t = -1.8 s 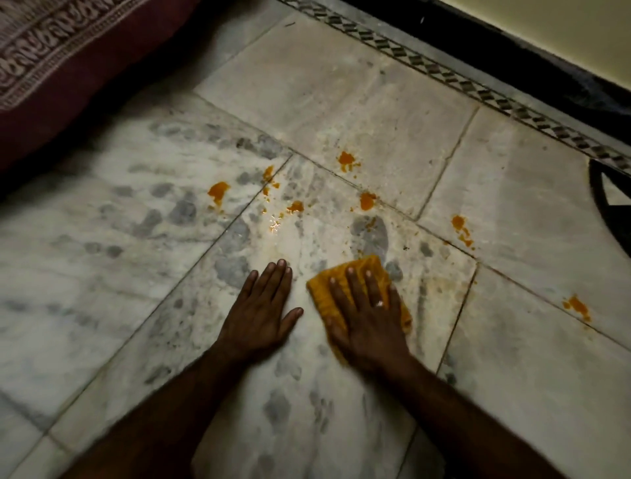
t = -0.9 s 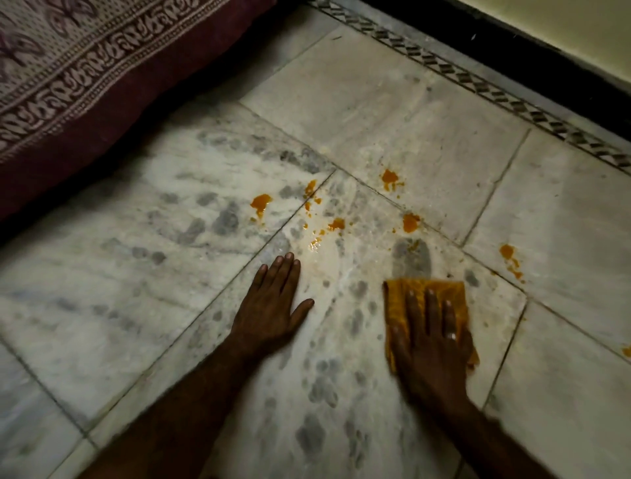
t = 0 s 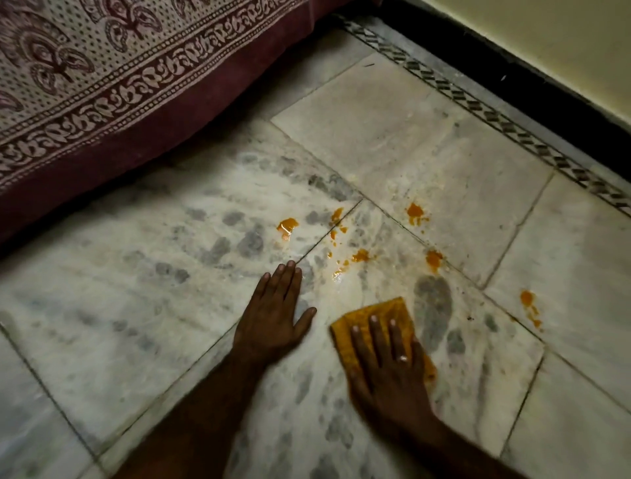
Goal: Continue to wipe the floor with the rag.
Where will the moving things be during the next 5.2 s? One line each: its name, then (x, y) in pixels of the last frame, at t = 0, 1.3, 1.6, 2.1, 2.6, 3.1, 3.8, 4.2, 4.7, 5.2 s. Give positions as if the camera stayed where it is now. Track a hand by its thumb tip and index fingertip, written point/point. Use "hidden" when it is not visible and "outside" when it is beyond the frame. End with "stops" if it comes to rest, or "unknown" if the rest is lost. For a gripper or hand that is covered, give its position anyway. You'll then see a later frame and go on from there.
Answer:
yellow-orange patterned rag: (380, 348) (312, 254) (337, 241) (314, 221) (323, 234) (354, 267) (394, 305) (453, 323) (500, 369) (527, 364)
left hand: (310, 306)/(295, 269) (265, 249)/(257, 226) (262, 242)/(253, 218) (264, 241)/(254, 217) (282, 236)/(275, 214) (285, 233)/(279, 211) (356, 263)/(347, 238) (382, 283)/(379, 254) (389, 296)/(389, 267) (444, 333)/(442, 300)
right hand: (354, 372)/(359, 330) (284, 271)/(286, 240) (312, 243)/(326, 218) (290, 228)/(297, 201) (297, 244)/(304, 216) (327, 269)/(343, 243) (366, 302)/(382, 276) (426, 316)/(449, 297) (475, 356)/(501, 340) (504, 350)/(523, 333)

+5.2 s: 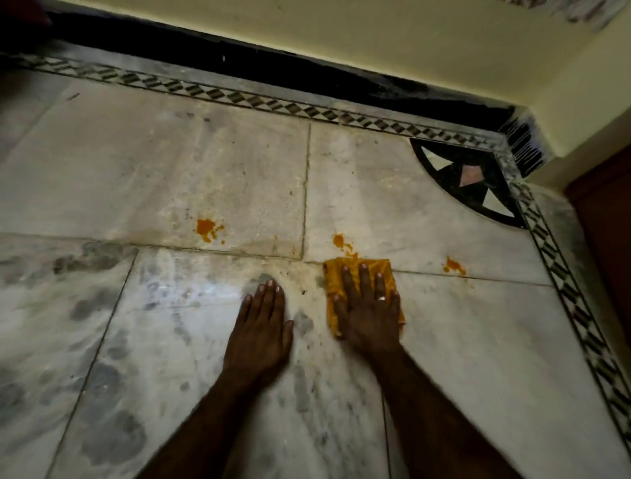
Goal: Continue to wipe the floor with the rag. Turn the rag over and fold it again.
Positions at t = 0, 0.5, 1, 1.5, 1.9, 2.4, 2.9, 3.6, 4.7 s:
yellow-orange patterned rag: (362, 295) (377, 341) (419, 376) (423, 386) (420, 383) (425, 383) (457, 398) outside (472, 177)
left hand: (288, 322)/(275, 292) (334, 342)/(328, 312) (335, 344)/(327, 312) (336, 341)/(333, 300) (342, 363)/(340, 317) (367, 383)/(357, 337) (425, 411)/(408, 333) (567, 288)/(568, 275) (544, 33)/(541, 48)
right hand: (339, 299)/(348, 272) (350, 347)/(357, 314) (375, 415)/(409, 343) (488, 460)/(471, 410) (442, 418)/(433, 387) (450, 421)/(426, 385) (473, 359)/(464, 350) outside (491, 223)/(467, 208)

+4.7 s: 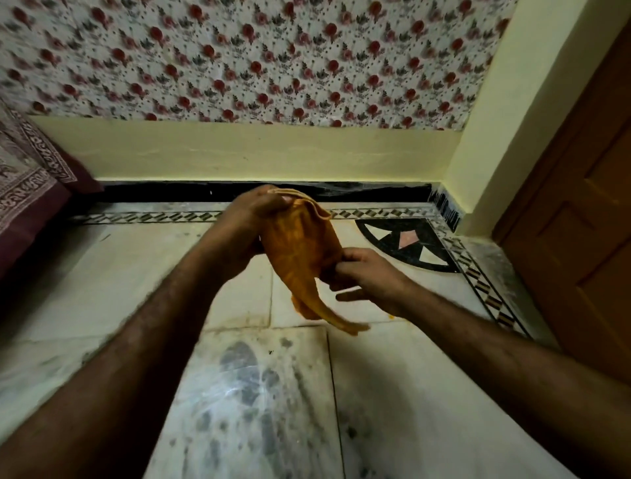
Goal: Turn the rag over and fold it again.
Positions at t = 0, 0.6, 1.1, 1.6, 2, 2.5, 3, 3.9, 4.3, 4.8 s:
yellow-orange patterned rag: (301, 252) (292, 260) (299, 301) (305, 298) (308, 276) (314, 316) (309, 295) (307, 292) (326, 313) (312, 319)
left hand: (290, 197)/(297, 199) (279, 194)/(286, 201) (284, 241)/(291, 245) (279, 246)/(294, 250) (246, 228)/(253, 235) (266, 277)/(270, 273) (255, 289)/(253, 246) (250, 276)/(251, 265) (286, 344)/(326, 294) (305, 328)/(308, 289)
right hand: (334, 273)/(324, 267) (331, 263)/(336, 269) (303, 256)/(303, 263) (303, 267)/(297, 257) (371, 232)/(365, 225) (355, 281)/(347, 273) (363, 266)/(357, 244) (357, 262)/(359, 252) (355, 254)/(358, 246) (320, 314)/(320, 301)

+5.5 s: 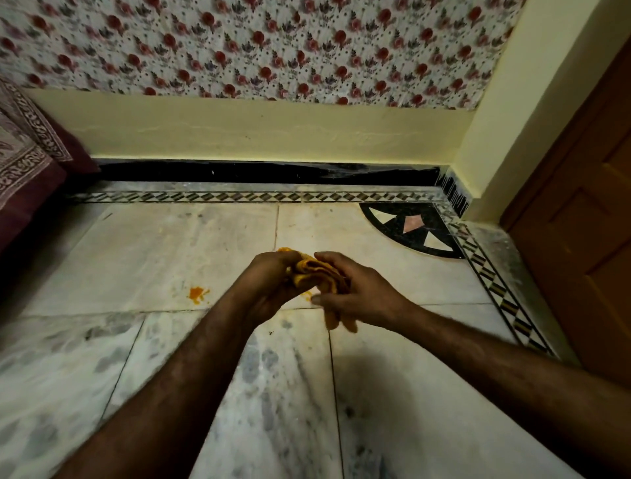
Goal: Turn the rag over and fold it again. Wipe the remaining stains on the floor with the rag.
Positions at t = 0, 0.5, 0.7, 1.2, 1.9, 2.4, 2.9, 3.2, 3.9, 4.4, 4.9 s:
yellow-orange patterned rag: (321, 282) (395, 348) (353, 388) (353, 389) (374, 354) (390, 338) (414, 300) (401, 342) (388, 338) (382, 315) (359, 308)
left hand: (301, 262)/(311, 265) (305, 296)/(296, 298) (300, 351)/(284, 333) (315, 366)/(307, 342) (326, 339)/(312, 320) (327, 341)/(312, 319) (326, 341)/(311, 318) (326, 341)/(311, 318) (327, 339)/(312, 315) (327, 340)/(311, 314) (312, 336)/(296, 312)
right hand: (313, 299)/(314, 258) (389, 340)/(382, 333) (355, 365)/(360, 343) (341, 405)/(334, 369) (357, 358)/(366, 338) (373, 338)/(384, 320) (400, 298)/(410, 284) (384, 343)/(396, 326) (371, 339)/(382, 321) (366, 317)/(378, 301) (344, 311)/(354, 293)

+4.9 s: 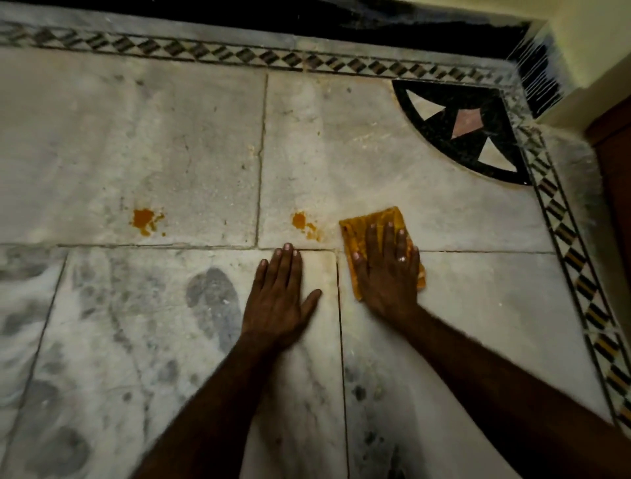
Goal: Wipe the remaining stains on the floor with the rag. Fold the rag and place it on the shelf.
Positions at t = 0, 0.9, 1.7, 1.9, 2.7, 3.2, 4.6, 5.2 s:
yellow-orange patterned rag: (381, 253) (293, 280) (242, 250) (267, 191) (146, 203) (86, 231) (170, 291) (255, 291)
left hand: (314, 291)/(292, 254) (239, 282)/(221, 252) (193, 277)/(168, 250) (168, 279)/(139, 249) (99, 277)/(69, 255) (71, 280)/(39, 261) (104, 282)/(102, 265) (196, 216)/(258, 225)
right hand: (360, 256)/(376, 230) (271, 297)/(274, 259) (225, 267)/(218, 232) (247, 197)/(254, 168) (129, 221)/(126, 195) (66, 255)/(53, 231) (177, 313)/(138, 291) (258, 255)/(248, 226)

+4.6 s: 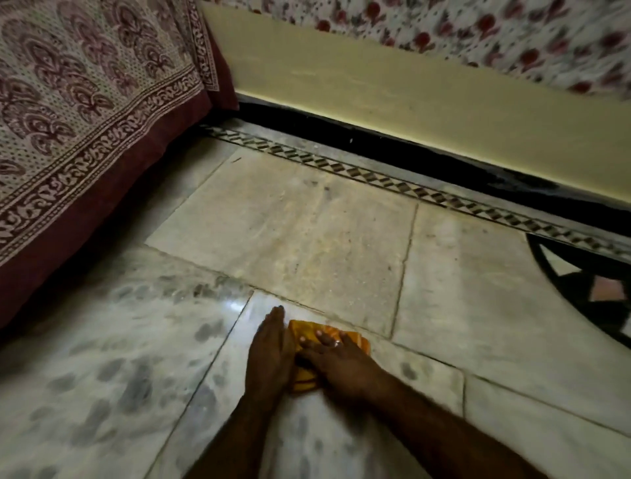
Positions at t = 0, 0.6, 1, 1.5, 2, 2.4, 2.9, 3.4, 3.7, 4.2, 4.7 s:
yellow-orange patterned rag: (323, 354) (467, 390) (591, 429) (546, 370) (574, 349) (576, 330) (582, 318) outside outside (624, 289) outside
left hand: (287, 328)/(280, 312) (438, 317)/(465, 336) (617, 438)/(590, 394) (565, 333)/(560, 310) (551, 298)/(499, 293) (511, 310)/(496, 254) (540, 272)/(524, 265) (591, 221)/(595, 223) (603, 297)/(580, 211) (577, 309)/(570, 207) (608, 122)/outside
right hand: (322, 375)/(297, 344) (497, 366)/(477, 338) (619, 312)/(594, 294) outside/(541, 351) outside (629, 324)/outside outside outside outside outside outside

